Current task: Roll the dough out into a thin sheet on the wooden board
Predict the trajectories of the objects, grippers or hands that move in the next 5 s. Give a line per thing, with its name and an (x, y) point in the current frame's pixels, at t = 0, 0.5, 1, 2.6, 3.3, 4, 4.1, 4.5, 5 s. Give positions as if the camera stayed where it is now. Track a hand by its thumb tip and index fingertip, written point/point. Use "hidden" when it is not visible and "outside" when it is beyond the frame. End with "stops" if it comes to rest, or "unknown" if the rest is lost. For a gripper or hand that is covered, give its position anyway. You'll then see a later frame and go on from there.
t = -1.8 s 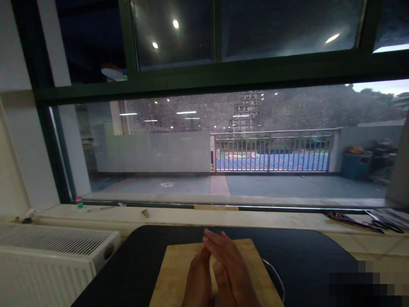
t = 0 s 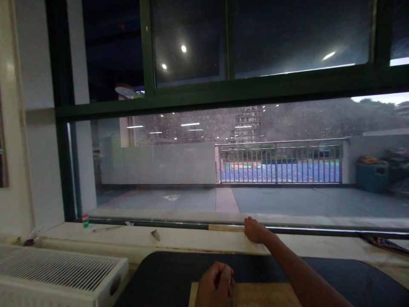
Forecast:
wooden rolling pin: (231, 229) (233, 227) (236, 224) outside outside outside outside outside outside
left hand: (230, 264)/(232, 276) (209, 234)/(209, 224) (215, 213)/(215, 215) outside (219, 294)/(224, 293) (225, 294)/outside (224, 300)/outside (224, 303)/outside (219, 295)/(229, 305)
right hand: (243, 230)/(244, 224) (252, 231)/(255, 229) (247, 215)/(249, 214) outside (274, 279)/(282, 304) (280, 298)/outside (284, 305)/outside outside (279, 285)/(276, 297)

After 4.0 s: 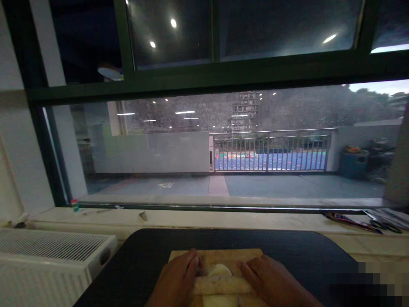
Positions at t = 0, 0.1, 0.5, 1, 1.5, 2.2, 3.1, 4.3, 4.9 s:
wooden rolling pin: (221, 286) (221, 288) (223, 292) (221, 270) (218, 265) (218, 272) (215, 262) (211, 254) (213, 260)
left hand: (195, 258)/(201, 271) (193, 262)/(202, 270) (193, 265)/(200, 272) (191, 259)/(198, 266) (189, 257)/(199, 261) (193, 254)/(200, 247) (191, 254)/(201, 250) stops
right hand: (238, 259)/(246, 286) (241, 264)/(248, 287) (249, 274)/(245, 286) (242, 250)/(240, 260) (236, 238)/(236, 247) (237, 247)/(233, 251) (230, 231)/(232, 239) (219, 227)/(226, 235) (226, 229)/(232, 244)

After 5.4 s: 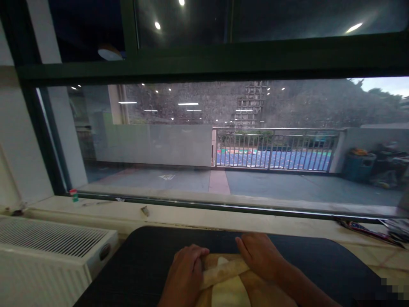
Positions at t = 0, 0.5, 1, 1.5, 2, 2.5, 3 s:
wooden rolling pin: (224, 272) (227, 279) (229, 278) (232, 288) (232, 285) (233, 291) (232, 295)
left hand: (197, 256)/(208, 254) (198, 256)/(209, 252) (203, 264)/(212, 246) (205, 263)/(212, 252) stops
right hand: (236, 237)/(242, 251) (244, 245)/(248, 260) (242, 245)/(248, 262) (255, 263)/(254, 277) (254, 263)/(251, 273) (257, 276)/(255, 288) (258, 281)/(255, 297)

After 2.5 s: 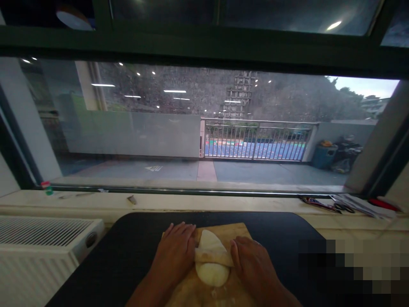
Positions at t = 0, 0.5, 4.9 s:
wooden rolling pin: (213, 257) (213, 260) (212, 288)
right hand: (233, 243)/(231, 253) (233, 246)/(230, 258) outside/(233, 279)

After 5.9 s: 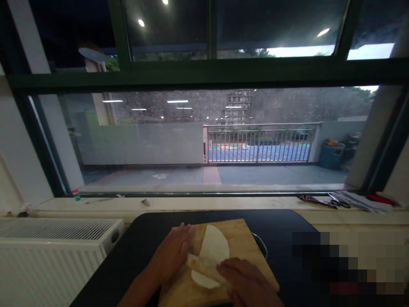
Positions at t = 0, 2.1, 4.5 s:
wooden rolling pin: (207, 269) (215, 265) (220, 272)
left hand: (187, 243)/(195, 230) (193, 258)/(201, 241) (199, 271)/(205, 246)

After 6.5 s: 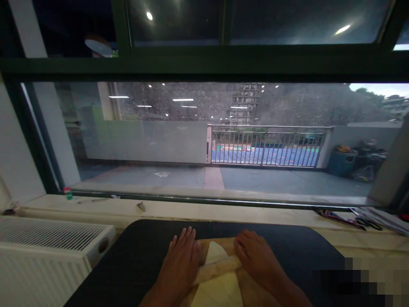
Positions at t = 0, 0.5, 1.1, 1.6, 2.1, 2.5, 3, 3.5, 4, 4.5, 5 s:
wooden rolling pin: (218, 269) (226, 282) (225, 289) (223, 306) (224, 284) (220, 266) (217, 260) (219, 252) (216, 246) (216, 243) (213, 233)
left hand: (196, 250)/(199, 238) (201, 261)/(205, 245) (198, 262)/(205, 246) (197, 265)/(204, 247) (196, 260)/(202, 245) (195, 252)/(202, 242) (195, 243)/(203, 242) (197, 239)/(205, 242) (196, 234)/(204, 241) (195, 233)/(202, 242) (194, 232)/(201, 240)
right hand: (238, 243)/(235, 248) (247, 267)/(245, 277) (251, 290)/(243, 282) unknown

